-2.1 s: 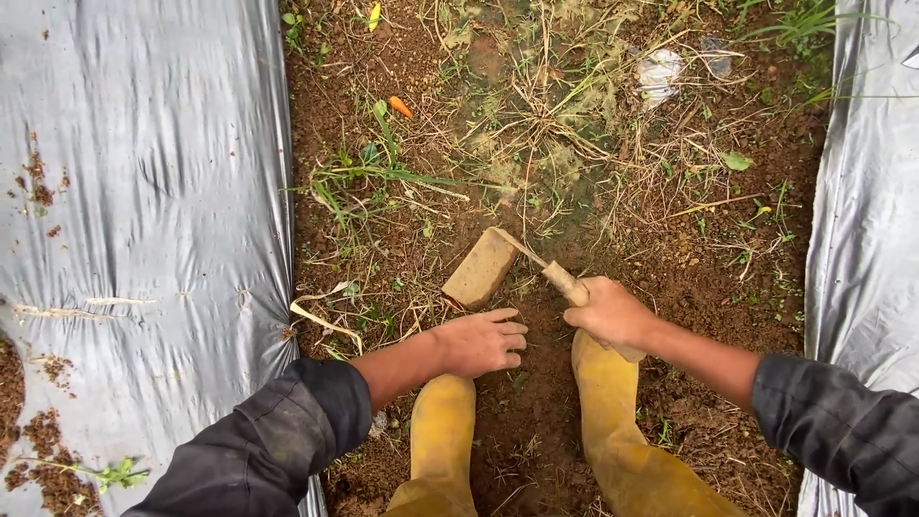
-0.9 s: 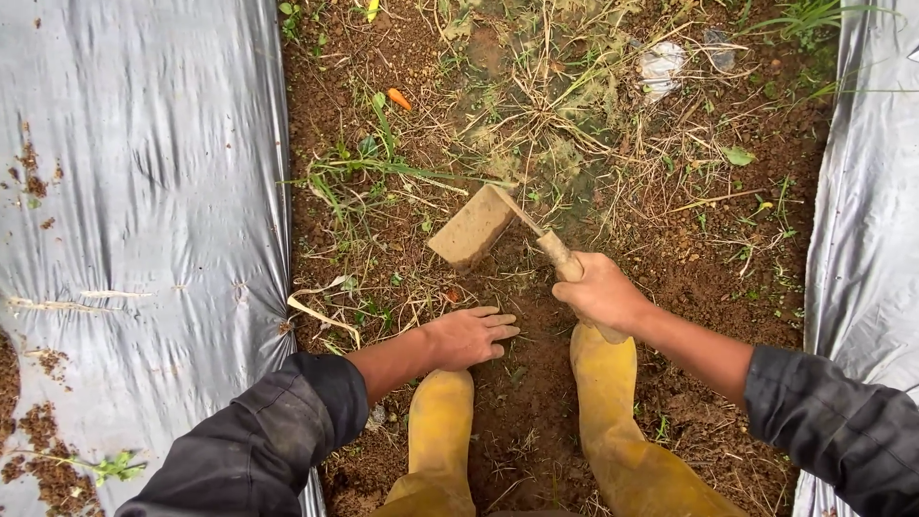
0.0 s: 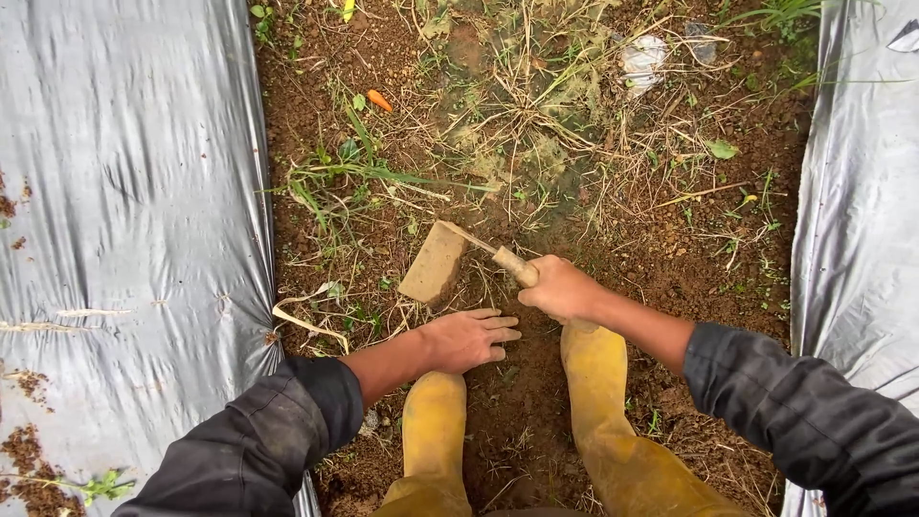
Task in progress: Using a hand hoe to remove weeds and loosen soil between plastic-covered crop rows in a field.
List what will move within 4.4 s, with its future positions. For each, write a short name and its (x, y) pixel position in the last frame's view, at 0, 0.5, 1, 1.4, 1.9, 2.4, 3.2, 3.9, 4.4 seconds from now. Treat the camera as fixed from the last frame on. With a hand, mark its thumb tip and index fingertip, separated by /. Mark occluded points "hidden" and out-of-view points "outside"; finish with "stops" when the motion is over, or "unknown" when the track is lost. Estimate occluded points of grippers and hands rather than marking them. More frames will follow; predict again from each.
hand hoe with wooden handle: (437, 260) (509, 256) (447, 234) (535, 250) (475, 222) (550, 246) (485, 204) (532, 215) (590, 252)
left hand: (486, 357)/(491, 354) (511, 335)/(523, 341) (477, 332)/(492, 330) (512, 339)/(528, 339) (482, 336)/(497, 331) (502, 332)/(518, 333) (483, 341)/(501, 339) (486, 330)/(506, 337) (520, 322)/(532, 332)
right hand: (526, 298)/(530, 300) (603, 313)/(607, 317) (539, 278)/(553, 278) (634, 305)/(639, 308) (565, 276)/(567, 278) (639, 314)/(651, 318) (567, 267)/(571, 269) (612, 291)/(618, 295) (656, 343)/(660, 345)

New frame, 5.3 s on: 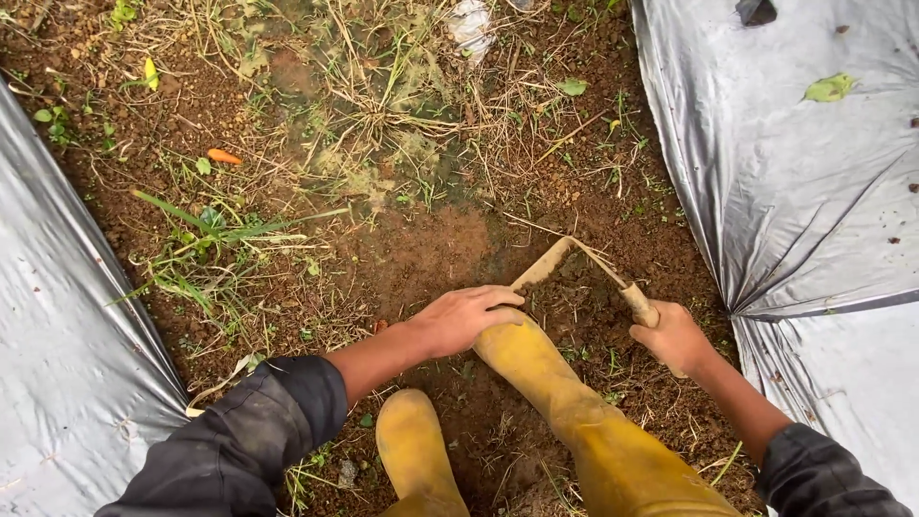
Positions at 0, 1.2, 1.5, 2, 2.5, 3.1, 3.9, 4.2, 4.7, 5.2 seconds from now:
hand hoe with wooden handle: (547, 261) (508, 234) (562, 270) (499, 205) (508, 189) (503, 195) (487, 221) (481, 85) (445, 71) (424, 107)
left hand: (483, 313)/(516, 323) (484, 308)/(511, 313) (495, 313)/(523, 318) (477, 301)/(511, 305) (458, 305)/(494, 309) (460, 300)/(491, 302) (437, 258)/(459, 256) (421, 235)/(440, 219) (405, 272)/(426, 256) (410, 287)/(428, 271)
right hand: (637, 334)/(639, 334) (598, 298)/(601, 298) (644, 346)/(654, 350) (585, 276)/(588, 273) (592, 260)/(598, 263) (586, 271)/(587, 270) (574, 284)/(574, 281) (534, 186)/(534, 181) (515, 162)/(512, 158) (498, 189)/(497, 186)

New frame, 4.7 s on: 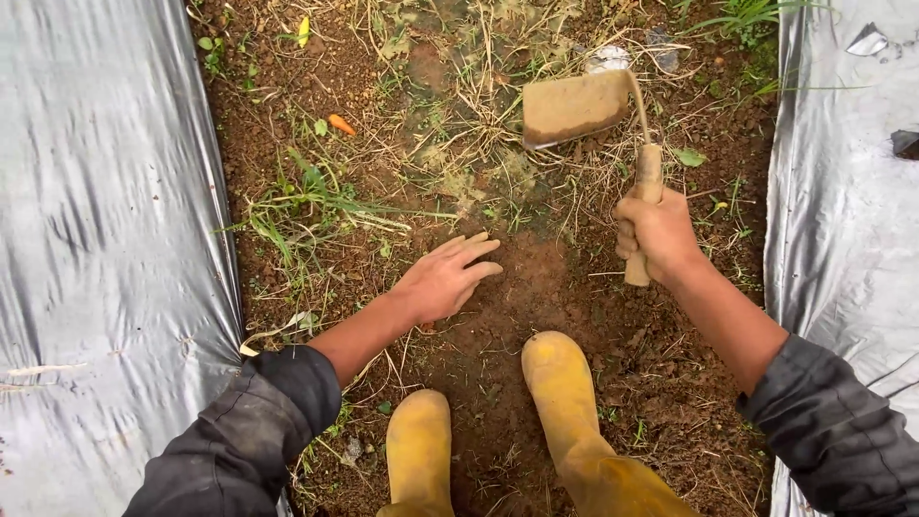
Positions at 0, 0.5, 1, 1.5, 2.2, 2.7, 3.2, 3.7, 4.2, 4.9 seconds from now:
hand hoe with wooden handle: (579, 108) (550, 135) (561, 121) (576, 118) (556, 198) (583, 189) (563, 205) (469, 118) (461, 70) (472, 142)
left hand: (474, 282)/(498, 273) (474, 297)/(495, 288) (470, 304)/(485, 290) (477, 293)/(484, 284) (458, 272)/(462, 264) (489, 241)/(495, 237) (449, 231)/(458, 219) (411, 268)/(422, 253) (427, 255)/(437, 241) (440, 263)/(451, 250)
right hand: (616, 212)/(615, 208) (593, 233)/(593, 230) (598, 222)/(601, 217) (612, 218)/(613, 215) (610, 282)/(613, 279) (614, 290)/(617, 284) (613, 303)/(614, 298) (511, 225)/(510, 218) (504, 183)/(506, 173) (523, 232)/(527, 223)

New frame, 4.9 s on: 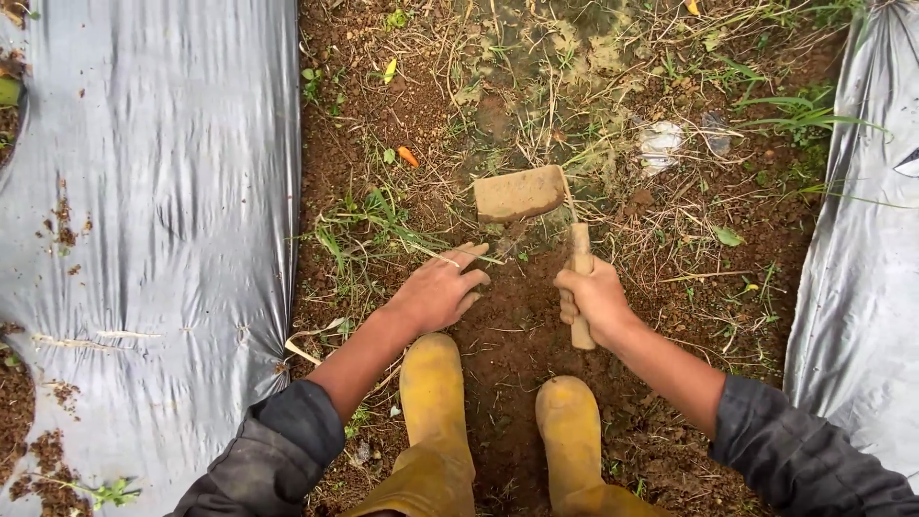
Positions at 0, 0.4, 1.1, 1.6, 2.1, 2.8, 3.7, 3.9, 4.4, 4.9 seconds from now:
hand hoe with wooden handle: (523, 194) (557, 164) (560, 200) (541, 218) (553, 219) (605, 170) (507, 199) (479, 199) (442, 244) (518, 294)
left hand: (474, 297)/(486, 286) (478, 298)/(488, 287) (484, 300)/(496, 292) (485, 297)/(498, 292) (483, 300)/(493, 295) (481, 305)/(494, 301) (483, 323)/(486, 318) (478, 331)/(480, 326) (485, 336)/(490, 326) (510, 364)/(514, 361)
right hand: (556, 282)/(561, 275) (571, 261)/(572, 256) (583, 294)/(586, 287) (564, 313)/(572, 308) (565, 315)/(570, 311) (589, 270)/(598, 267) (535, 290)/(536, 285) (522, 283)/(522, 278) (512, 313)/(511, 310) (587, 386)/(592, 387)

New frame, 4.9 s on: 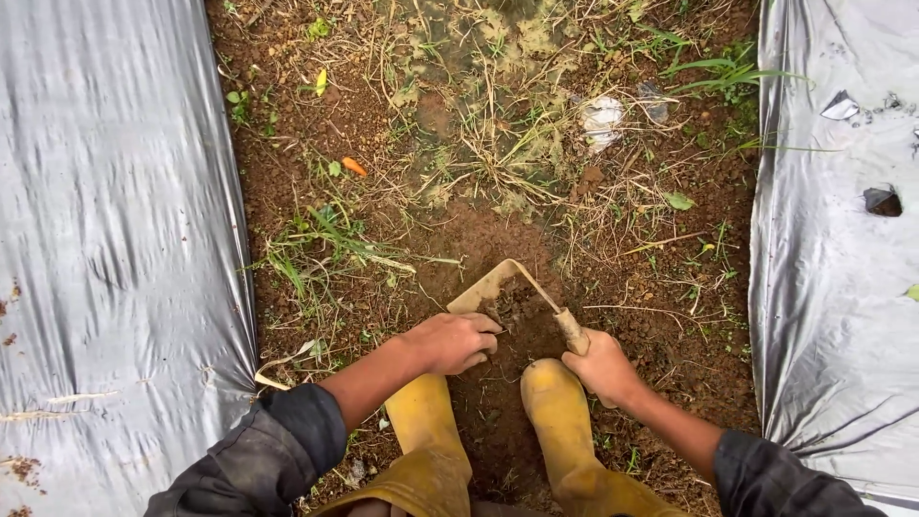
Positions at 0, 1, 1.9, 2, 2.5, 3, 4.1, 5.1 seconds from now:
hand hoe with wooden handle: (487, 286) (470, 225) (448, 220) (450, 227) (554, 284) (492, 212) (607, 196) (509, 63)
left hand: (485, 357)/(490, 353) (465, 345)/(472, 339) (467, 340)/(473, 332) (468, 342)/(474, 334) (494, 356)/(502, 354) (490, 351)/(498, 351) (543, 311)/(558, 310) (423, 197)/(431, 199)
right hand: (567, 365)/(573, 365) (544, 299)/(545, 301) (523, 288)/(524, 290) (526, 295)/(527, 297) (627, 368)/(630, 370) (572, 283)/(566, 281) (646, 315)/(646, 310) (540, 167)/(540, 157)

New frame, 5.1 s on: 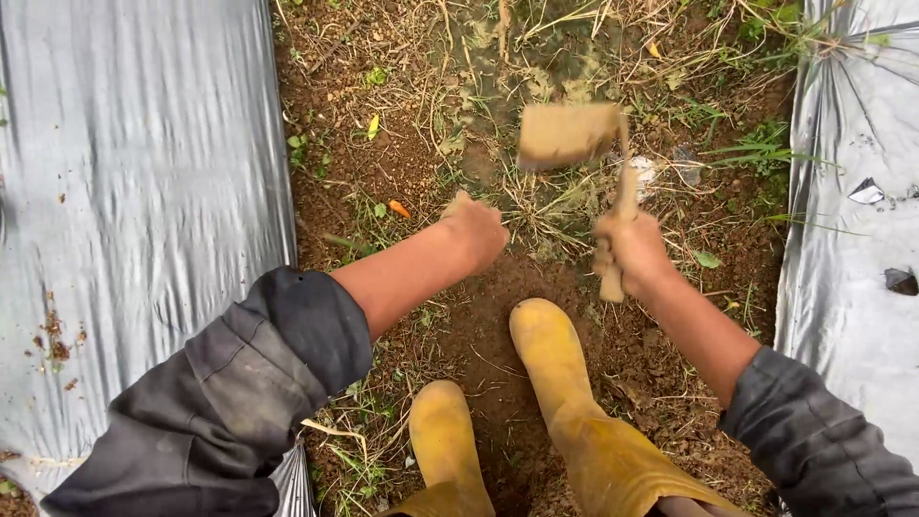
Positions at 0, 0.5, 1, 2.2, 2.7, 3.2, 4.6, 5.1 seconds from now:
hand hoe with wooden handle: (573, 134) (620, 81) (627, 79) (563, 225) (637, 184) (634, 183) (590, 155) (545, 105)
clump of dry grassy weed: (531, 214) (531, 214) (531, 214) hidden (547, 272) (528, 270) (461, 205) (466, 232)
left hand: (469, 243)/(475, 244) (491, 289)/(499, 270) (495, 295)/(506, 282) (536, 262)/(551, 253) (512, 281)/(541, 271) (509, 282)/(525, 283) (468, 216)/(454, 191) (445, 258)/(456, 237)
right hand: (594, 231)/(595, 222) (618, 208)/(621, 204) (620, 204)/(623, 202) (596, 319)/(594, 313) (637, 281)/(640, 271) (641, 286)/(643, 281) (621, 246)/(622, 240) (574, 202)/(577, 193)

